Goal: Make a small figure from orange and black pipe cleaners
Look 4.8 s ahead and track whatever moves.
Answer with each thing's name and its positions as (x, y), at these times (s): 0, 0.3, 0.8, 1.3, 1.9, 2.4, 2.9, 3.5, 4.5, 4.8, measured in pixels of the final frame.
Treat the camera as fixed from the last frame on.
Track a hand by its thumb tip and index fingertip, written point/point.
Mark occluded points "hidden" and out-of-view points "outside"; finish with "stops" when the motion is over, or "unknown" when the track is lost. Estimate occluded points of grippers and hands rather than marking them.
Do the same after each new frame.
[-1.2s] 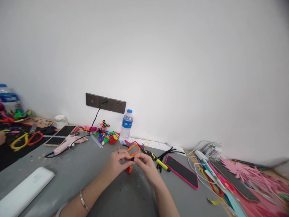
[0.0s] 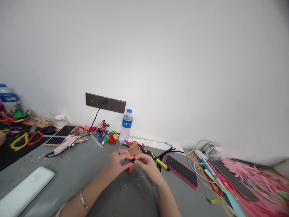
small black pipe cleaner coil: (133, 160) (133, 160) (124, 155) (120, 159) stops
magenta and orange pipe cleaner figure body: (130, 169) (130, 169) (130, 169) (128, 165) (128, 155) (119, 144) (116, 143) (111, 135) (113, 136) (114, 136)
pink hot glue gun: (69, 142) (69, 142) (69, 142) (69, 142) (69, 142) (69, 142) (69, 142) (71, 139) (84, 126) (125, 130)
left hand: (134, 161)/(133, 161) (132, 161)/(136, 158) (124, 157)/(127, 156) (120, 163)/(125, 160) (127, 158)/(129, 155) (126, 149)/(121, 148) (122, 143)/(120, 142) (116, 140)/(115, 139) unknown
right hand: (134, 161)/(135, 162) (134, 159)/(135, 162) (133, 158)/(133, 158) (134, 168)/(130, 162) (135, 158)/(133, 148) (133, 153)/(133, 148) (76, 150)/(72, 143) (51, 150)/(57, 149) (88, 133)/(88, 135) (119, 141)/(118, 149)

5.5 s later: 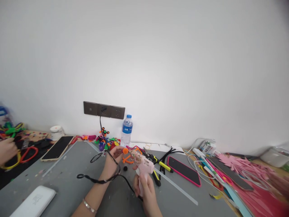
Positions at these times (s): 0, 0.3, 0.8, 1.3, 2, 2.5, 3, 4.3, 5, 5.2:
pink hot glue gun: (144, 165) (143, 166) (143, 166) (143, 166) (143, 167) (143, 168) (144, 167) (84, 142) (73, 160) (73, 160)
right hand: (141, 174)/(134, 173) (140, 174)/(131, 173) (140, 173)/(133, 174) (141, 174)/(133, 175) (140, 174)/(133, 175) (139, 175)/(132, 176) (141, 174)/(133, 176) (81, 151)/(88, 140) (74, 179)/(76, 167) (108, 174)/(105, 174)

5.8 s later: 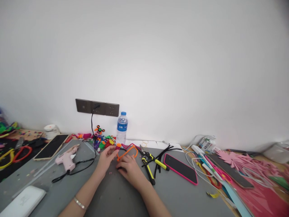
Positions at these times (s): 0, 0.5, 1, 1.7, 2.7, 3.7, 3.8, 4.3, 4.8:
small black pipe cleaner coil: (119, 167) (135, 149) (132, 151) (131, 152) (131, 152) (130, 152) (130, 152) (130, 154) (130, 155)
magenta and orange pipe cleaner figure body: (118, 147) (123, 150) (127, 154) stops
left hand: (120, 150)/(118, 149) (123, 151)/(123, 149) (125, 155)/(127, 153) (125, 155)/(127, 152) (126, 155)/(127, 153) (124, 155)/(124, 154) stops
right hand: (119, 171)/(116, 169) (134, 151)/(134, 150) (133, 151)/(132, 150) (132, 151)/(132, 151) (132, 151)/(131, 152) (132, 151)/(132, 152) stops

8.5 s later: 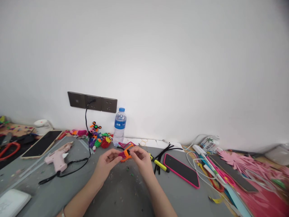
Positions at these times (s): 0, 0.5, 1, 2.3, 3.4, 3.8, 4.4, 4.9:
small black pipe cleaner coil: (128, 152) (128, 152) (129, 152) (109, 138) (113, 139) (114, 140) (114, 141) (115, 143)
magenta and orange pipe cleaner figure body: (124, 155) (124, 155) (124, 155) (110, 145) (113, 145) (113, 146) (114, 147) (115, 149)
curved orange pipe cleaner: (131, 145) (131, 145) (131, 145) (131, 145) (132, 148) (145, 136) (151, 139) (146, 140)
straight orange pipe cleaner: (125, 160) (125, 160) (125, 160) (125, 160) (124, 148) (134, 145) (137, 163) (137, 163)
left hand: (123, 157)/(121, 155) (123, 156)/(121, 155) (123, 156)/(122, 155) (110, 147)/(109, 146) (113, 148)/(110, 147) (115, 149)/(111, 147) (116, 150)/(112, 148) (117, 151)/(114, 150)
right hand: (130, 152)/(130, 153) (131, 151)/(130, 153) (131, 151)/(130, 153) (135, 148)/(134, 149) (135, 150)/(133, 147) (147, 146)/(148, 143) (146, 147)/(149, 149) (149, 144)/(150, 150)

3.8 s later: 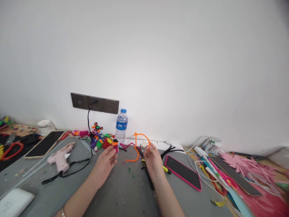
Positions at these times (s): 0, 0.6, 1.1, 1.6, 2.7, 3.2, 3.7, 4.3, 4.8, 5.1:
small black pipe cleaner coil: (116, 141) (116, 141) (117, 144) (119, 146) (133, 198) stops
magenta and orange pipe cleaner figure body: (115, 147) (116, 147) (117, 150) (119, 152) (128, 192) stops
curved orange pipe cleaner: (146, 137) (153, 140) (148, 141) (141, 140) (131, 148) (128, 150) (132, 150) (134, 148) (138, 153) (130, 144)
straight orange pipe cleaner: (136, 146) (139, 164) stops
left hand: (117, 150)/(112, 148) (118, 151)/(114, 149) (119, 152)/(116, 150) (121, 154)/(119, 152) (125, 160)/(123, 166) (126, 160)/(127, 160) (124, 156)/(123, 167) (129, 162)/(125, 170) (132, 167)/(130, 171) (123, 157)/(120, 163)
right hand: (148, 147)/(150, 144) (148, 148)/(150, 150) (150, 145)/(151, 151) (149, 145)/(149, 146) (141, 149)/(139, 147) (138, 151)/(135, 150) (141, 148)/(139, 148) (144, 148)/(139, 143) (131, 157)/(128, 158) (140, 151)/(141, 155)

